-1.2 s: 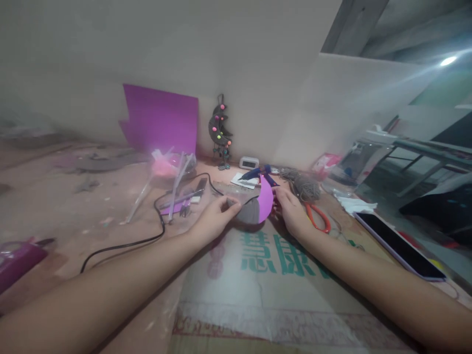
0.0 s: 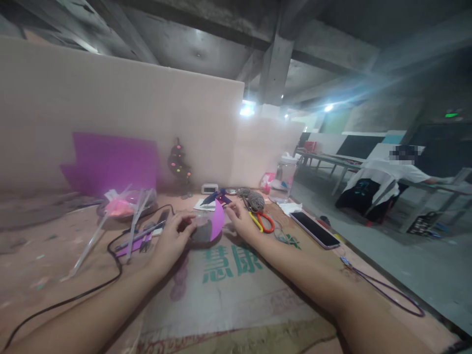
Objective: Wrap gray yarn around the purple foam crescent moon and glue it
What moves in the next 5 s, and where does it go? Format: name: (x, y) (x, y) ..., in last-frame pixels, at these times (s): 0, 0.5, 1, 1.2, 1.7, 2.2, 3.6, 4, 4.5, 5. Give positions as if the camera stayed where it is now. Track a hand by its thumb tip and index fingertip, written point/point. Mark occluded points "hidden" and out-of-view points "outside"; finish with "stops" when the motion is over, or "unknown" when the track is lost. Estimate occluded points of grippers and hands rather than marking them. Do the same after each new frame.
left hand: (196, 224)/(197, 219) (198, 223)/(191, 212) (201, 226)/(197, 237) (201, 225)/(197, 238) (205, 232)/(205, 239) (206, 232)/(205, 238) (207, 234)/(205, 243) (208, 234)/(205, 244) (201, 226)/(198, 238) (202, 227)/(199, 240)
right hand: (227, 209)/(226, 213) (223, 217)/(226, 227) (223, 217)/(226, 226) (217, 225)/(223, 232) (216, 230)/(224, 238) (215, 235)/(220, 240) (219, 223)/(225, 233) (223, 216)/(226, 230) (222, 225)/(221, 221) (226, 229)/(226, 225)

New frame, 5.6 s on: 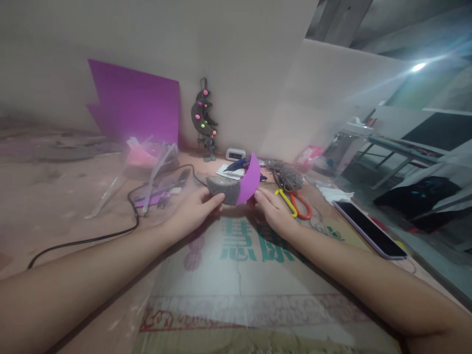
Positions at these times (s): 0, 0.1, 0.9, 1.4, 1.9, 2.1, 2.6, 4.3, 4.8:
purple foam crescent partly wrapped in gray yarn: (239, 193) (239, 193) (247, 200) (250, 201) (249, 200) (247, 198) (246, 196) (226, 206) (228, 209)
left hand: (225, 195)/(219, 208) (225, 194)/(219, 208) (220, 191)/(223, 181) (226, 197)/(227, 199) (226, 198)/(225, 204) (226, 197)/(225, 203) (226, 197)/(223, 204) (215, 186)/(214, 187) (218, 189)/(218, 190)
right hand: (254, 190)/(252, 205) (255, 189)/(252, 205) (250, 192)/(252, 205) (255, 188)/(255, 200) (252, 190)/(252, 202) (245, 197)/(250, 207) (241, 203)/(246, 208) unknown

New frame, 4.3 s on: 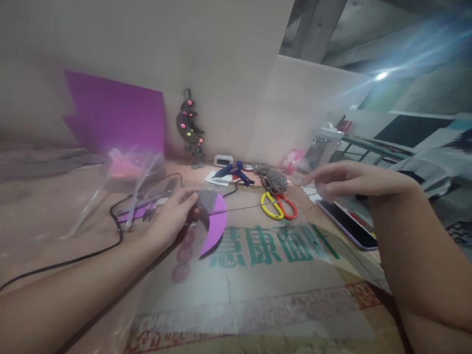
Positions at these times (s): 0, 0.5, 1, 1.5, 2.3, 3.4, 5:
purple foam crescent partly wrapped in gray yarn: (214, 213) (216, 217) (218, 217) (218, 220) hidden (219, 222) (221, 226)
ball of gray yarn: (275, 180) (276, 182) (277, 182) (273, 176) (283, 179) (289, 178) (289, 178)
small tangle of gray yarn scraps: (260, 169) (260, 169) (260, 169) (260, 169) (260, 169) (260, 169) (275, 161)
left hand: (202, 195)/(202, 195) (205, 197)/(205, 197) (210, 198)/(207, 198) (212, 199)/(209, 198) unknown

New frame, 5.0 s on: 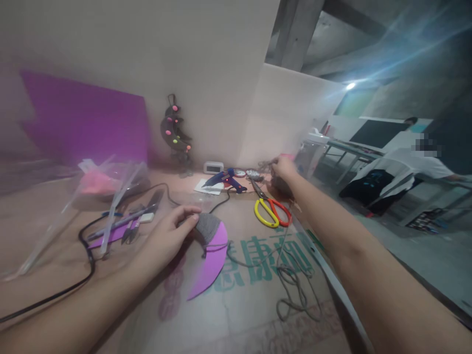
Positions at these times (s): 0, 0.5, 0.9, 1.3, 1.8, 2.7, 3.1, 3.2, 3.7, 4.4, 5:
purple foam crescent partly wrapped in gray yarn: (215, 242) (215, 242) (215, 241) (216, 241) (215, 241) (217, 233) (229, 232) (230, 230) (233, 228) (210, 210) (214, 217)
blue hot glue gun: (225, 179) (225, 179) (225, 179) (225, 179) (227, 180) (262, 199) (257, 205) (257, 207) (261, 204) (263, 229) (255, 216)
small tangle of gray yarn scraps: (265, 166) (263, 133) (250, 175) stops
left hand: (201, 216)/(199, 213) (201, 217)/(202, 214) (200, 218)/(202, 214) (200, 217)/(202, 214) (201, 217)/(203, 214) (202, 216)/(202, 211) (207, 218)/(202, 219) (207, 219)/(202, 219) (222, 235)/(222, 237) (197, 211)/(197, 217) (201, 216)/(199, 222)
right hand: (271, 165)/(270, 164) (276, 128)/(268, 121) (256, 173)/(247, 167) (238, 182)/(236, 177) (234, 188)/(234, 181) (246, 206)/(244, 209) (239, 218)/(242, 214) (238, 220)/(241, 216) (242, 219)/(243, 212) (241, 237)/(238, 232) (241, 227)/(239, 224)

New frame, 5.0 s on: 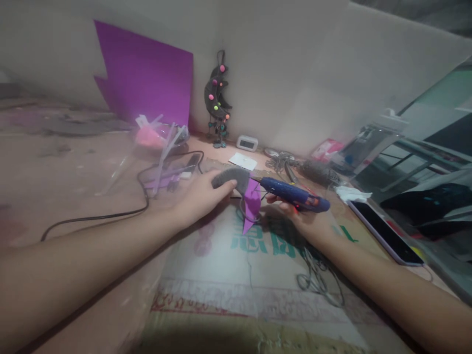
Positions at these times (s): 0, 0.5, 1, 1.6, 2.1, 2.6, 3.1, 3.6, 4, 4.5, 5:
blue hot glue gun: (293, 195) (282, 201) (278, 201) (277, 202) (277, 201) (277, 202) (277, 201) (279, 200) (280, 199) stops
right hand: (275, 202)/(271, 199) (269, 209)/(275, 206) (267, 209)/(274, 208) (266, 209)/(272, 208) (267, 209)/(274, 209) (266, 209)/(274, 208) (266, 209)/(274, 208) (267, 207)/(274, 205) (268, 205)/(276, 204) (270, 204)/(276, 203) (270, 203)/(277, 200)

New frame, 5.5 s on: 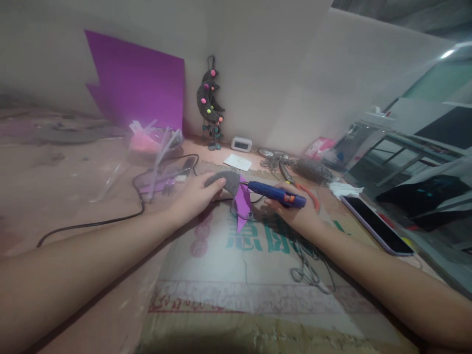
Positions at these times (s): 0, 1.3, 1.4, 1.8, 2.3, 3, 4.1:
blue hot glue gun: (276, 194) (283, 186) (282, 189) (276, 194) (276, 194) (274, 195) (271, 197)
right hand: (265, 201)/(271, 199) (272, 192)/(272, 191) (271, 195)/(271, 192) (268, 201)/(270, 196) (267, 202)/(272, 189) (266, 202)/(270, 191) (263, 204)/(268, 200)

